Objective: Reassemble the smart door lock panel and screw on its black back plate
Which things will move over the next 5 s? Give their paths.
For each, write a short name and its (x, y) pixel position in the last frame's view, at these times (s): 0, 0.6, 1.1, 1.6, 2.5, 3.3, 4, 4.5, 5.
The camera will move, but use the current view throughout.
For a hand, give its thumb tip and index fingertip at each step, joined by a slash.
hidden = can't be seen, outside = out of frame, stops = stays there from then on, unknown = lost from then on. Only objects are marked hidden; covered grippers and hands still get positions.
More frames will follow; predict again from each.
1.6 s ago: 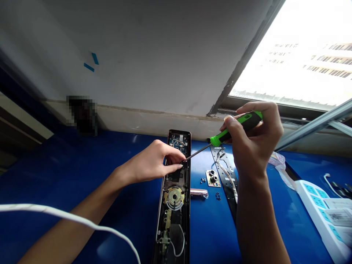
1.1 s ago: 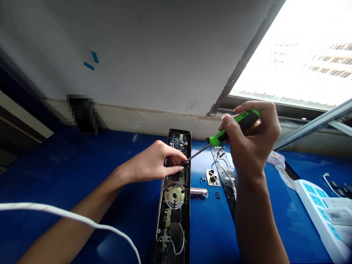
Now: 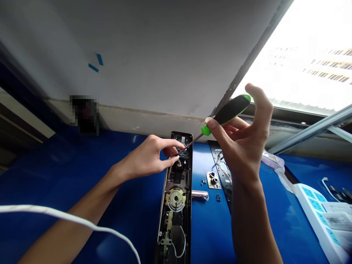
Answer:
green and black screwdriver: (217, 121) (194, 127) (186, 130) (181, 136) (180, 138) (181, 141) (183, 140) (182, 138) (181, 145)
left hand: (179, 158)/(186, 149) (171, 167)/(176, 141) (172, 167)/(178, 141) (172, 168)/(179, 142) (171, 170)/(174, 149) stops
right hand: (211, 123)/(243, 85) (187, 139)/(208, 98) (183, 140)/(193, 105) (174, 144)/(183, 111) (196, 137)/(187, 116) (196, 141)/(186, 118) (199, 141)/(191, 116) (192, 143)/(187, 116) (182, 149)/(185, 126)

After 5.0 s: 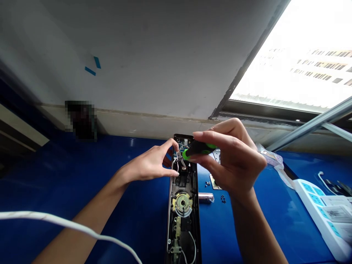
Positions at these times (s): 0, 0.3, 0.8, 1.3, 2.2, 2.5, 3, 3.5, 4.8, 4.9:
green and black screwdriver: (194, 150) (189, 148) (203, 142) (224, 159) (251, 143) (246, 140) (246, 140) (248, 143) (219, 155) (219, 157)
small black screw: hidden hidden hidden hidden (215, 187) (203, 177) (199, 175) (196, 174) hidden hidden
left hand: (180, 176)/(180, 153) (180, 175)/(181, 152) (181, 175)/(178, 149) (209, 185)/(210, 178) (197, 192)/(204, 178) (198, 183)/(198, 179) (196, 179)/(194, 179) (196, 178)/(193, 177) (190, 183)/(197, 171) (190, 183)/(196, 171)
right hand: (194, 154)/(200, 131) (197, 151)/(196, 128) (201, 150)/(211, 118) (219, 163)/(219, 147) (248, 138)/(261, 111) (241, 135)/(261, 111) (239, 143)/(266, 111) (234, 147)/(271, 116) (212, 162)/(224, 136) (210, 164)/(223, 138)

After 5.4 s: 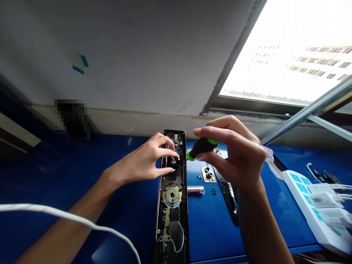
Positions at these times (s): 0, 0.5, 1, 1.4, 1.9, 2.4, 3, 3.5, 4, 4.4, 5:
green and black screwdriver: (198, 150) (195, 145) (196, 151) (197, 151) (194, 145) (196, 150) (194, 146) (196, 152) (196, 158) (198, 154) (196, 156)
left hand: (174, 170)/(179, 160) (172, 168)/(179, 160) (173, 169)/(179, 162) (173, 168)/(179, 162) (173, 168)/(180, 163) (173, 168)/(179, 163) (173, 167)/(179, 163) (173, 168)/(179, 163) (174, 167)/(181, 162) (173, 168)/(180, 155) (174, 173)/(182, 151)
right hand: (199, 152)/(197, 129) (205, 145)/(200, 120) (193, 155)/(195, 132) (197, 154)/(197, 131) (205, 145)/(198, 123) (198, 153)/(200, 131) (201, 151)/(198, 124) (193, 161)/(193, 134) (192, 170)/(190, 146) (195, 168)/(190, 141) (193, 168)/(193, 145)

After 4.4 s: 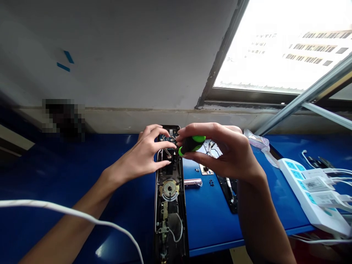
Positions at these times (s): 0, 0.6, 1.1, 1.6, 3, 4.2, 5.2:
green and black screwdriver: (188, 146) (186, 148) (217, 138) (210, 145) (219, 124) (205, 114) (188, 123)
small black screw: hidden hidden hidden hidden (179, 156) (170, 145) hidden
left hand: (169, 162)/(175, 149) (170, 167)/(177, 145) (178, 164)/(185, 141) (198, 175)/(198, 170) (180, 160)/(182, 163) (170, 161)/(179, 142) (173, 160)/(176, 151)
right hand: (186, 160)/(179, 133) (185, 161)/(182, 137) (208, 149)/(220, 120) (205, 150)/(205, 139) (218, 116)/(231, 102) (199, 125)/(220, 86) (184, 134)/(189, 102)

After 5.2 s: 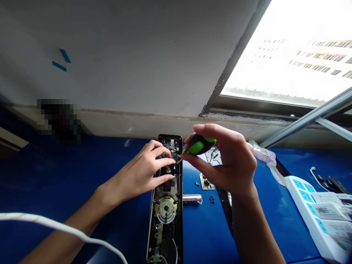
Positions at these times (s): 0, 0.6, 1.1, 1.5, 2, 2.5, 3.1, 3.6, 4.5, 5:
green and black screwdriver: (193, 148) (192, 155) (192, 152) (190, 152) (192, 151) (195, 154) (192, 153) (193, 151) (193, 151) (185, 162)
right hand: (187, 156)/(197, 127) (192, 160)/(198, 131) (205, 154)/(197, 129) (207, 153)/(196, 129) (204, 156)/(201, 130) (204, 155)/(202, 131) (198, 156)/(201, 133) (204, 150)/(199, 125) (198, 156)/(199, 128) (185, 168)/(180, 149)

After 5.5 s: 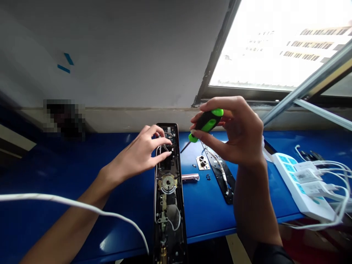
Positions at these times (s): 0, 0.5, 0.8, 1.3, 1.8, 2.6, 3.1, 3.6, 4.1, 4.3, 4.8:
green and black screwdriver: (201, 128) (202, 141) (202, 141) (204, 141) (202, 139) (205, 137) (211, 128) (194, 124) (190, 126) (187, 128) (177, 131)
small black screw: hidden hidden hidden hidden hidden (200, 165) (195, 170) (166, 162) (162, 164) (161, 164) (155, 160)
left hand: (171, 153)/(173, 145) (191, 169)/(192, 163) (191, 167)/(191, 162) (189, 168)/(190, 163) (189, 167)/(189, 161) (189, 167)/(190, 162) (181, 174)/(188, 162) (165, 165)/(168, 160) (164, 167)/(166, 163) (163, 166)/(165, 163) (159, 162)/(159, 147)
right hand: (197, 135)/(200, 111) (198, 144)/(196, 135) (198, 144)/(196, 135) (200, 144)/(199, 134) (199, 142)/(198, 131) (201, 141)/(200, 132) (205, 121)/(208, 101) (187, 117)/(201, 103) (183, 120)/(197, 105) (180, 127)/(194, 105) (172, 140)/(178, 107)

